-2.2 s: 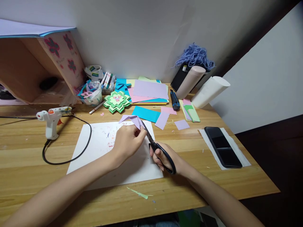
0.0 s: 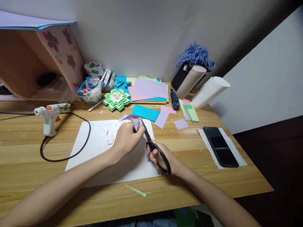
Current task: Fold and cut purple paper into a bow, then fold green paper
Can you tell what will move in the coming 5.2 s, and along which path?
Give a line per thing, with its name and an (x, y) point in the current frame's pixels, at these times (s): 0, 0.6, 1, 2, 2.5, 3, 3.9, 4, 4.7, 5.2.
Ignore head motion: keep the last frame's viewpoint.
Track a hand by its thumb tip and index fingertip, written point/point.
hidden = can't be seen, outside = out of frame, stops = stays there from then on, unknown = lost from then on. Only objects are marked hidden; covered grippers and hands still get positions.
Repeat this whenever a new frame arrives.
black-handled scissors: (153, 146) (153, 146) (153, 146) (153, 145) (179, 125) (166, 128) (170, 133) (170, 133) (153, 142) (154, 140)
folded purple paper: (134, 120) (135, 121) (135, 121) (135, 117) (141, 122) (143, 145) (155, 122) (153, 124) (135, 110) (136, 113)
left hand: (141, 127)/(133, 134) (143, 128)/(137, 136) (142, 128)/(138, 136) (139, 122)/(136, 134) (134, 118)/(133, 121) unknown
right hand: (154, 151)/(148, 155) (155, 151)/(148, 155) (155, 152)/(148, 154) (155, 151)/(149, 153) (170, 123)/(166, 131) (153, 140)/(160, 136) (152, 132)/(153, 125) (150, 134)/(152, 127) (164, 133)/(145, 153) (163, 134)/(147, 150)

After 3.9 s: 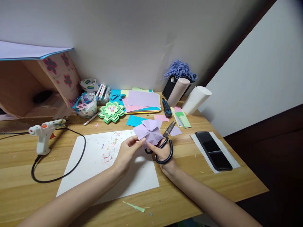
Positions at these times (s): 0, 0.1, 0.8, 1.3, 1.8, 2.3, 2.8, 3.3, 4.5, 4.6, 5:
black-handled scissors: (164, 141) (164, 142) (148, 152) (149, 150) stops
folded purple paper: (149, 132) (147, 134) (130, 122) (131, 124) (131, 124) (131, 124) (132, 124) (132, 125) (134, 126) stops
left hand: (147, 140)/(147, 141) (148, 142)/(148, 142) (132, 124)/(133, 124) (135, 127)/(132, 131) (134, 127)/(132, 130) (136, 128)/(135, 130) (137, 128)/(136, 129) (137, 130)/(137, 130) (139, 132)/(138, 134) (139, 132)/(138, 134) (139, 132)/(137, 136)
right hand: (146, 142)/(148, 135) (145, 144)/(147, 137) (158, 142)/(142, 164) (157, 143)/(144, 160) (154, 144)/(145, 160) (159, 143)/(145, 160) (157, 144)/(146, 160) (157, 145)/(145, 160) stops

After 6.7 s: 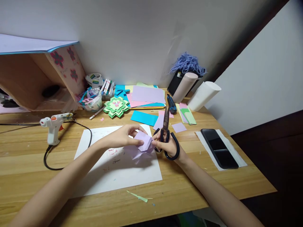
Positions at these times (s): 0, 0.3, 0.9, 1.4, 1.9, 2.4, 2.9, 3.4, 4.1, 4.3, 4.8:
black-handled scissors: (165, 131) (162, 134) (171, 132) (160, 137) (154, 148) (156, 149) (156, 149) (155, 150) (155, 149) stops
folded purple paper: (143, 144) (143, 146) (154, 124) (129, 120) (127, 120) (132, 120) (134, 124) stops
left hand: (144, 143)/(146, 137) (145, 140)/(147, 129) (157, 140)/(155, 137) (136, 125)/(130, 135) (134, 126)/(126, 133) (143, 128)/(140, 141) (140, 132)/(140, 143) (138, 131)/(139, 142) (139, 129)/(142, 136) (141, 128)/(143, 132) (144, 126)/(142, 124)
right hand: (152, 142)/(157, 140) (151, 145)/(155, 142) (159, 131)/(164, 131) (166, 134)/(153, 146) (162, 149)/(150, 159) (147, 159)/(153, 152) (164, 151)/(150, 158) (163, 153)/(149, 160) (163, 151)/(151, 158) (166, 146)/(151, 158) (165, 147)/(150, 159)

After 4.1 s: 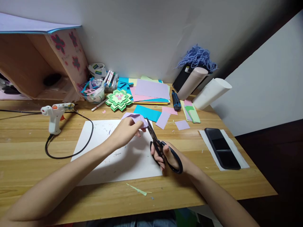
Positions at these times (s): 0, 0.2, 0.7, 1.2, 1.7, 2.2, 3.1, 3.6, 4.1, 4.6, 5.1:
left hand: (142, 123)/(145, 131) (144, 123)/(146, 126) (147, 121)/(145, 118) (145, 120)/(144, 117) (146, 120)/(142, 118) (146, 121)/(143, 119) (146, 121)/(143, 119) stops
right hand: (167, 147)/(152, 154) (170, 143)/(152, 153) (169, 143)/(152, 155) (170, 144)/(151, 155) (167, 145)/(151, 155) (167, 146)/(151, 155) (166, 148)/(151, 155) (160, 151)/(153, 154) (163, 150)/(151, 156) stops

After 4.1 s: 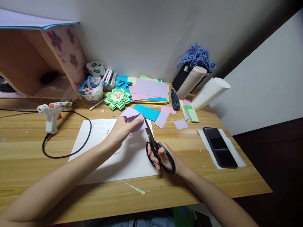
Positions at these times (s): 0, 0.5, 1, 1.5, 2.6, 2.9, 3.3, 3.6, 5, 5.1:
black-handled scissors: (154, 144) (153, 144) (153, 143) (154, 143) (153, 145) (153, 145) (153, 145) (153, 145) (162, 126) (162, 126)
folded purple paper: (134, 118) (134, 118) (135, 119) (135, 117) (135, 118) (135, 118) (135, 118) (135, 118) (123, 137) (122, 137)
left hand: (144, 119)/(141, 116) (144, 119)/(142, 116) (145, 121)/(143, 116) (144, 119)/(144, 115) (144, 118)/(140, 119) (145, 118)/(141, 119) (145, 119)/(143, 117) (145, 119)/(144, 116) (119, 141)/(125, 137) (120, 142)/(126, 137)
right hand: (162, 150)/(149, 155) (158, 151)/(149, 154) (161, 151)/(150, 154) (158, 151)/(151, 154) (159, 154)/(150, 155) (161, 154)/(149, 154) (160, 155)/(150, 155) (159, 155)/(150, 155) (140, 143)/(133, 135) (136, 146)/(129, 143)

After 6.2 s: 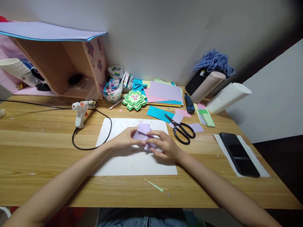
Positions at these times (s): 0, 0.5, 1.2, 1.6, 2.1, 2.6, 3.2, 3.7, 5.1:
folded purple paper: (144, 136) (146, 138) (147, 137) (147, 134) (147, 135) (147, 135) (148, 138) (149, 137) (148, 141)
left hand: (145, 144)/(148, 136) (145, 140)/(148, 138) (146, 139)/(149, 132) (146, 141)/(148, 137) (149, 146)/(148, 139) (147, 140)/(146, 134) (145, 139)/(146, 141) (148, 140)/(148, 139) (148, 140)/(140, 144)
right hand: (152, 148)/(146, 142) (158, 139)/(154, 136) (155, 147)/(151, 144) (156, 139)/(157, 139) (155, 138)/(157, 134) (154, 138)/(152, 136) (151, 139)/(151, 140) (152, 138)/(150, 138) (152, 137)/(151, 138)

